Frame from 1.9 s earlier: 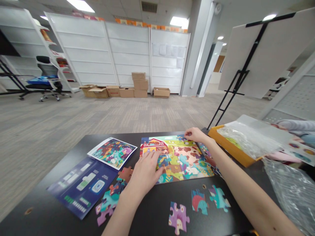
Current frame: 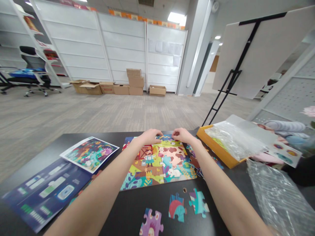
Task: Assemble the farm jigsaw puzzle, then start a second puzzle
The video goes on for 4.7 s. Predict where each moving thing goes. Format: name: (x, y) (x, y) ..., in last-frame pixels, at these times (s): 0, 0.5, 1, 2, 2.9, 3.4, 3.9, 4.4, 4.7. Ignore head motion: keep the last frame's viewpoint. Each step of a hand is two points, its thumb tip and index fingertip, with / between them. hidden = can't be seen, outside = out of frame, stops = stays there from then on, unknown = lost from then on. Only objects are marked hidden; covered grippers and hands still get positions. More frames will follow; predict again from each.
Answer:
navy puzzle piece with teal and orange marks: hidden hidden hidden hidden hidden hidden (195, 142) (168, 152) (158, 161)
left hand: (160, 141)/(163, 137) (144, 143)/(146, 137) (121, 155)/(124, 150) (126, 159)/(129, 157) (126, 158)/(129, 156) (127, 160)/(129, 157) (127, 160)/(130, 158) (134, 164)/(137, 163) (146, 172)/(149, 155)
right hand: (173, 137)/(173, 138) (172, 135)/(173, 136) (194, 139)/(195, 141) (193, 150)/(201, 152) (206, 152)/(208, 155) (190, 146)/(196, 146) (192, 141)/(197, 143) (172, 152)/(175, 153) (162, 161)/(164, 160)

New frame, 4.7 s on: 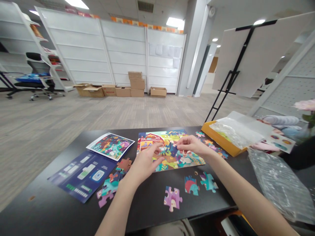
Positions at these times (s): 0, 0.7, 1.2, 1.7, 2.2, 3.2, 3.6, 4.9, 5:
navy puzzle piece with teal and orange marks: (172, 149) (167, 154) (171, 159) (172, 162) (173, 159) (166, 158) (167, 156) (168, 152) (168, 152)
left hand: (163, 157)/(164, 145) (163, 152)/(162, 149) (163, 156)/(165, 157) (163, 171)/(163, 160) (166, 165)/(165, 158) (164, 156)/(166, 152) (164, 154)/(165, 151) (166, 154)/(162, 151) (165, 153)/(162, 151)
right hand: (176, 148)/(177, 149) (174, 158)/(174, 157) (172, 156)/(173, 154) (172, 159)/(175, 158) (174, 154)/(174, 152) (172, 164)/(166, 155) (171, 158)/(168, 150) (171, 148)/(172, 147) (171, 149)/(172, 147)

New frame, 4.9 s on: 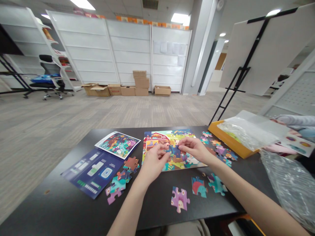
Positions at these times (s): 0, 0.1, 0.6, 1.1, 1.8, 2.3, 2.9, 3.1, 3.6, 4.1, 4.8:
navy puzzle piece with teal and orange marks: (175, 151) (175, 151) (174, 150) (174, 150) (174, 154) (170, 151) (163, 136) (156, 134) (155, 135) (157, 134) (160, 134)
left hand: (173, 154)/(169, 151) (172, 153)/(168, 151) (171, 153)/(168, 153) (171, 153)/(169, 153) (171, 157)/(173, 151) (169, 155)/(168, 148) (156, 161)/(154, 156) (155, 162)/(154, 156) (155, 162)/(153, 159) (156, 162)/(153, 155) (155, 163)/(153, 156)
right hand: (178, 148)/(178, 147) (178, 149)/(178, 146) (177, 151)/(177, 144) (178, 151)/(179, 146) (177, 150)/(175, 150) (174, 158)/(169, 145) (165, 140)/(163, 136) (160, 135)/(158, 131) (158, 136)/(156, 133) (162, 136)/(159, 133) (166, 135)/(162, 133)

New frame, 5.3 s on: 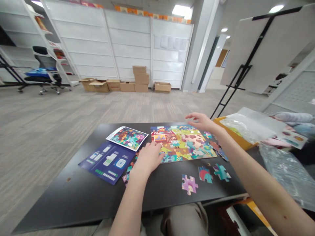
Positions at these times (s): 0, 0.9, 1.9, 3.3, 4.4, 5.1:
left hand: (163, 153)/(162, 148) (213, 177)/(210, 166) (204, 182)/(202, 167) (197, 182)/(197, 169) stops
right hand: (188, 122)/(185, 120) (213, 121)/(211, 120) (216, 129)/(213, 130) (219, 131)/(219, 133) (217, 136)/(216, 135) (225, 156)/(227, 155)

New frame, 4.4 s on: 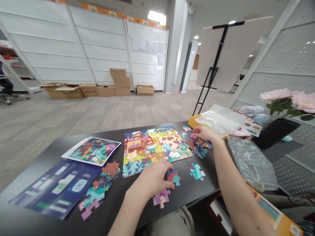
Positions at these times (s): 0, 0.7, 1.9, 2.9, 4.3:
dark multicolored puzzle piece: hidden (204, 153) (206, 152) (211, 164) (210, 166)
right hand: (194, 135)/(193, 134) (200, 155)/(203, 153) (202, 156)/(204, 149) (211, 170)/(212, 165) (200, 150)/(202, 152)

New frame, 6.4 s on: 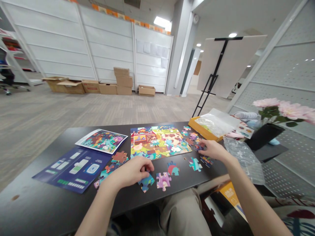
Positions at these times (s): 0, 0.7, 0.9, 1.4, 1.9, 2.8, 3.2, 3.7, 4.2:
dark puzzle piece with orange patch: hidden (206, 142) (206, 142) (212, 143) (186, 164) (184, 166) stops
purple puzzle piece: (163, 181) (163, 181) (163, 181) (163, 181) (163, 181) (161, 177) (158, 175) (159, 175) (160, 174)
left hand: (147, 174)/(152, 174) (147, 176)/(153, 172) (148, 176)/(154, 172) (148, 176)/(154, 171) (148, 176)/(152, 173) (162, 187)/(156, 174) (159, 184)/(154, 172) (160, 183)/(154, 172) (162, 182)/(156, 171)
right hand: (200, 151)/(199, 147) (202, 144)/(201, 140) (205, 145)/(203, 141) (208, 147)/(207, 142) (185, 172)/(182, 162) (203, 145)/(206, 143) (211, 148)/(212, 148) (198, 143)/(199, 141) (200, 145)/(201, 141)

